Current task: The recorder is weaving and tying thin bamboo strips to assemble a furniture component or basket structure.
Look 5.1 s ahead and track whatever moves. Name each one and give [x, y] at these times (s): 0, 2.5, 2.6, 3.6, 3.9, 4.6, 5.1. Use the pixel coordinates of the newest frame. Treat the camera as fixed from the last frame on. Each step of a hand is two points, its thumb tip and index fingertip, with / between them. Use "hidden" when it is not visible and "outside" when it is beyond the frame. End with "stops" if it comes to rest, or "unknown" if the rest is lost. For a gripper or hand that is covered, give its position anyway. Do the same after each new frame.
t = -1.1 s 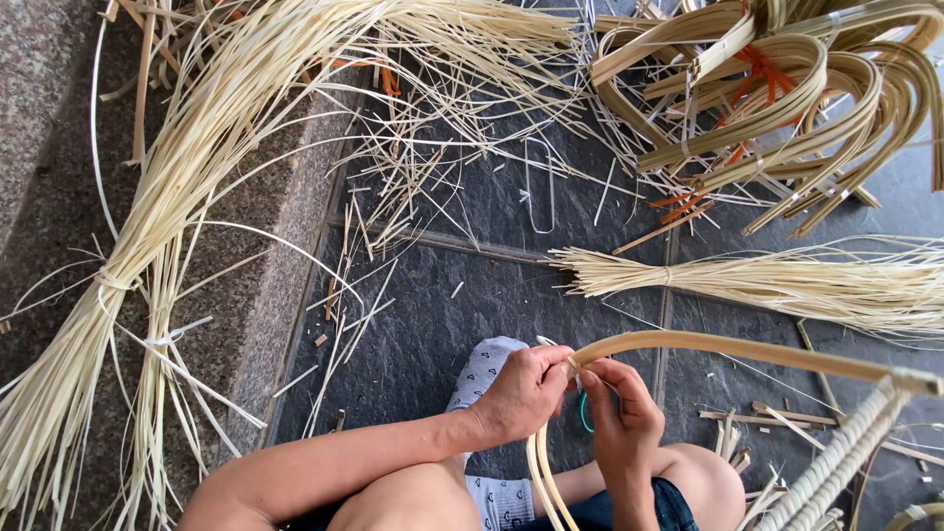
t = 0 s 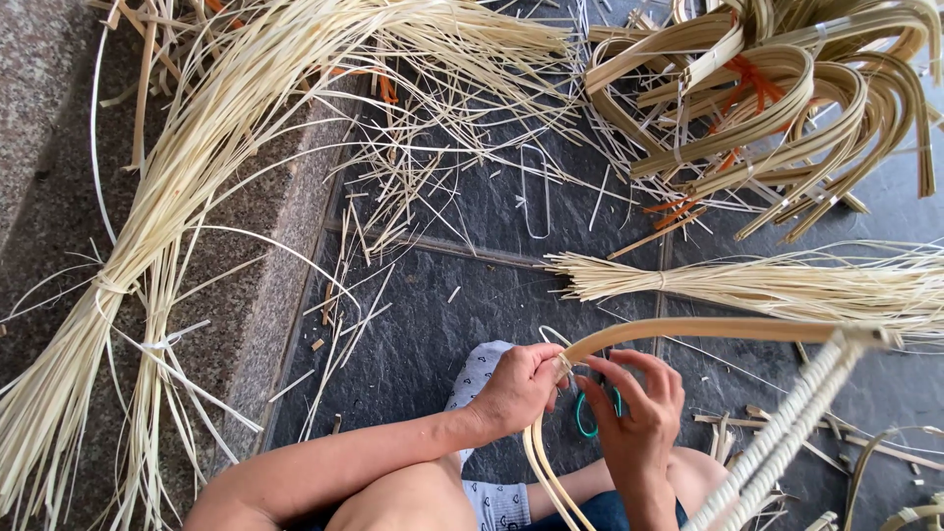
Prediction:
U-shaped bamboo frame with wrapped crossbar: [693, 330] [542, 240] [550, 299] [557, 338] [554, 355] [541, 344] [525, 319]
thin pale binding strip: [558, 342] [521, 444] [514, 473] [547, 458] [558, 453] [549, 455] [537, 453]
left hand: [563, 359]/[574, 376] [514, 258]/[529, 264] [544, 313]/[555, 309] [558, 360]/[561, 366] [563, 368]/[568, 370] [555, 353]/[573, 364] [553, 352]/[565, 360]
right hand: [585, 381]/[594, 360] outside/[627, 510] [596, 460]/[593, 442] unknown

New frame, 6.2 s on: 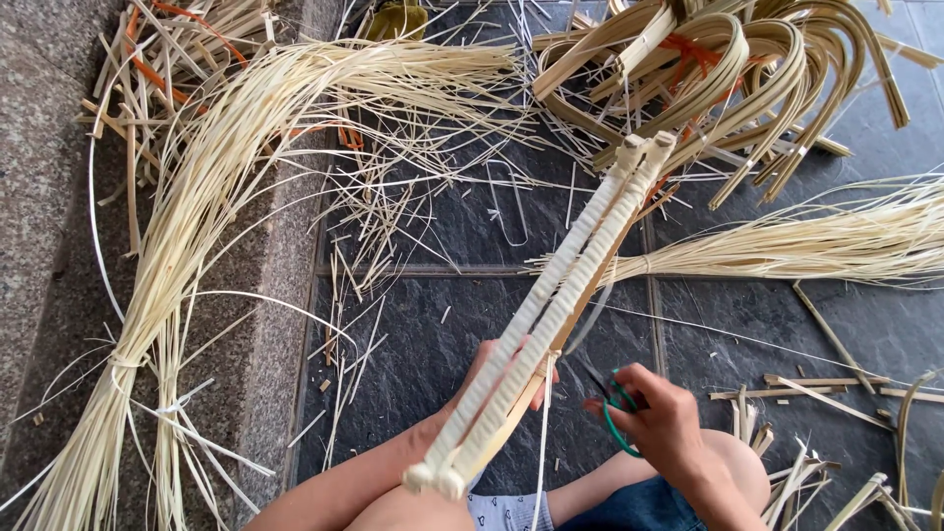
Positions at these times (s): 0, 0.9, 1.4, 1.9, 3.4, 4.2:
U-shaped bamboo frame with wrapped crossbar: [543, 313] [557, 357] [569, 338] [526, 335] [519, 342] [477, 305]
green-handled scissors: [612, 406] [610, 432] [610, 458] [608, 403] [623, 394] [623, 394]
thin pale binding strip: [544, 440] [544, 460] [563, 464] [528, 444] [545, 415] [556, 432]
left hand: [538, 346]/[552, 368] [545, 346]/[564, 351] [537, 339]/[553, 339] [531, 331]/[544, 350] [551, 351]/[552, 358] [549, 354]/[558, 359]
right hand: [594, 407]/[621, 384] [574, 442]/[604, 408] [589, 458]/[617, 425] [602, 405]/[616, 388] [544, 420]/[552, 443] [553, 416]/[558, 434]

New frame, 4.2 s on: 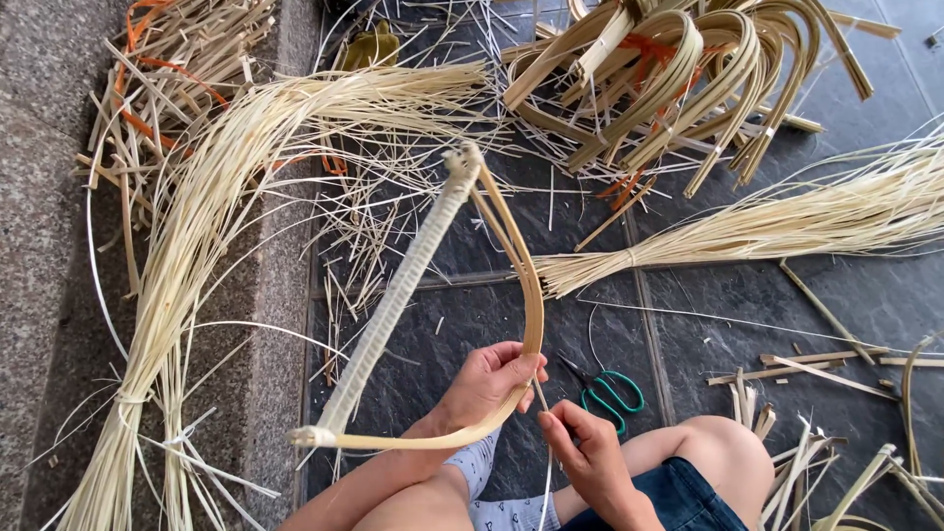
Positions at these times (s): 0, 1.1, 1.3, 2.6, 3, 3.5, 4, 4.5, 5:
U-shaped bamboo frame with wrapped crossbar: [457, 317] [438, 340] [444, 333] [498, 296] [447, 220] [434, 291] [471, 335] [493, 332] [508, 337]
green-handled scissors: [602, 392] [562, 413] [561, 417] [576, 432] [623, 377] [587, 368] stops
thin pale binding strip: [549, 435] [509, 427] [512, 429] [507, 458] [539, 408] [508, 416] [529, 390] [546, 361] [558, 363]
left hand: [531, 358]/[541, 362] [492, 312]/[507, 309] [500, 318]/[515, 318] [475, 301]/[492, 302] [346, 221]/[349, 205] [439, 288]/[399, 221] [494, 344]/[502, 331] [522, 391]/[521, 370] [519, 385]/[514, 390]
right hand: [544, 419]/[551, 437] [564, 426]/[563, 411] [557, 421]/[544, 406] [551, 425]/[564, 426] [622, 386]/[641, 367] [519, 487]/[482, 469] [513, 414]/[498, 412] [579, 341]/[561, 325] [637, 316]/[610, 318]

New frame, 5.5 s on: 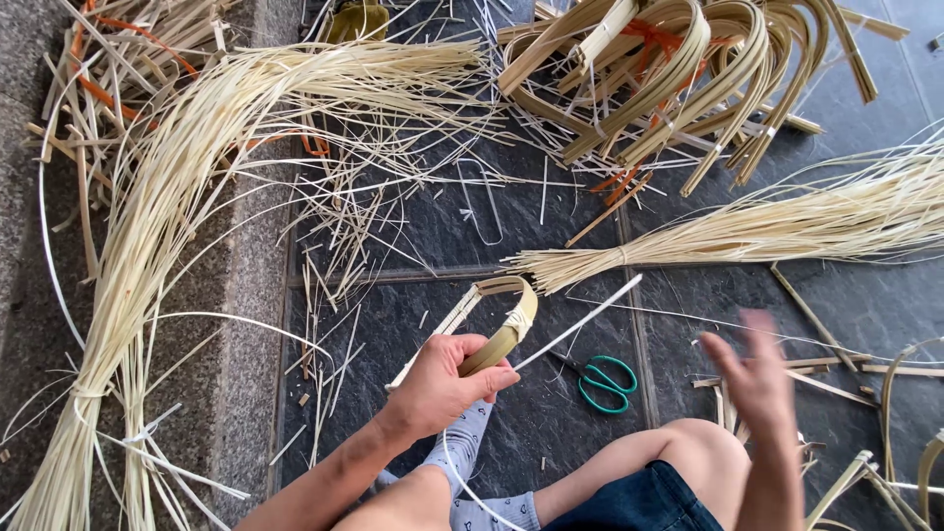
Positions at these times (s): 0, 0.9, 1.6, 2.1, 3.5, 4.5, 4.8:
U-shaped bamboo frame with wrapped crossbar: [494, 327] [524, 329] [555, 361] [537, 370] [547, 366] [538, 352] [537, 353]
thin pale binding strip: [553, 344] [551, 404] [555, 474] [562, 415] [560, 479] [562, 474] [566, 471]
left hand: [514, 376]/[508, 378] [500, 369]/[525, 336] [529, 393]/[545, 371] [540, 395]/[559, 376] [543, 366]/[550, 380] [527, 357]/[526, 362] [524, 352]/[531, 358]
right hand: [715, 341]/[752, 317] [657, 392]/[646, 376] [556, 399]/[548, 394] [571, 413]/[567, 400] [573, 398]/[547, 377] [555, 364]/[545, 337] [556, 356]/[547, 335]

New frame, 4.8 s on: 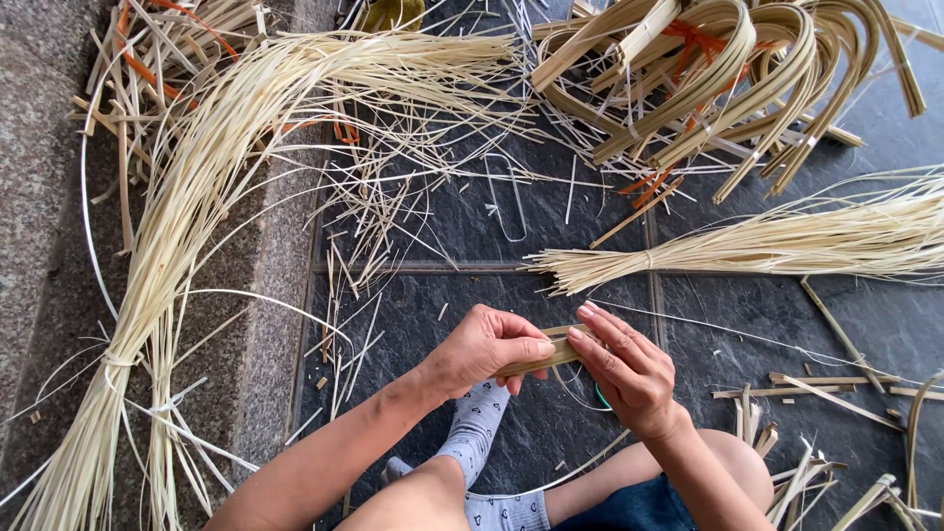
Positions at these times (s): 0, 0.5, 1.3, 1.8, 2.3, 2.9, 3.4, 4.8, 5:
U-shaped bamboo frame with wrapped crossbar: [558, 347] [560, 347] [552, 361] [543, 366] [534, 378] [545, 376] [551, 344] [536, 368] [530, 371]
thin pale binding strip: [583, 465] [580, 466] [582, 465] [597, 457] [532, 397] [575, 294] [570, 351] [575, 372] [563, 379]
left hand: [545, 344]/[550, 351] [550, 345]/[557, 353] [553, 370]/[563, 366] [568, 401]/[580, 387] [560, 413]/[565, 394] [557, 411]/[569, 399] [553, 349]/[560, 345] [560, 405]/[566, 383] [563, 406]/[571, 393]
right hand: [576, 351]/[569, 328] [584, 346]/[577, 324] [557, 412]/[556, 403] [578, 381]/[581, 370] [572, 366]/[579, 378] [657, 226]/[643, 237] [608, 362]/[607, 352] [579, 360]/[576, 363] [564, 370]/[564, 387]

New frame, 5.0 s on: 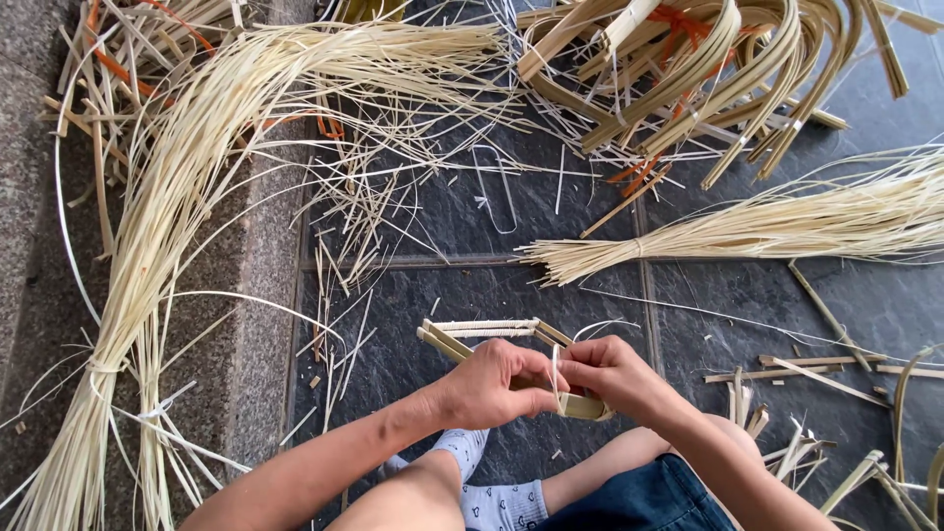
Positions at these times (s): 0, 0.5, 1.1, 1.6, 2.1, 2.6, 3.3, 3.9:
U-shaped bamboo frame with wrapped crossbar: [524, 369] [551, 356] [556, 363] [558, 356] [558, 352] [535, 369] [532, 374] [547, 368]
thin pale binding strip: [556, 376] [574, 377] [605, 411] [581, 365] [560, 435] [573, 384] [551, 411] [612, 329]
left hand: [556, 404]/[564, 391] [566, 374]/[568, 372] [574, 386]/[577, 382] [574, 361]/[576, 362] [576, 355]/[579, 361] [572, 393]/[582, 396] [560, 412]/[568, 396] [563, 381]/[563, 384]
right hand: [558, 367]/[557, 384] [576, 399]/[596, 388] [644, 454]/[634, 453] [643, 373]/[646, 359] [565, 416]/[570, 406] [586, 355]/[587, 353] [562, 365]/[560, 384] [649, 270]/[651, 276]

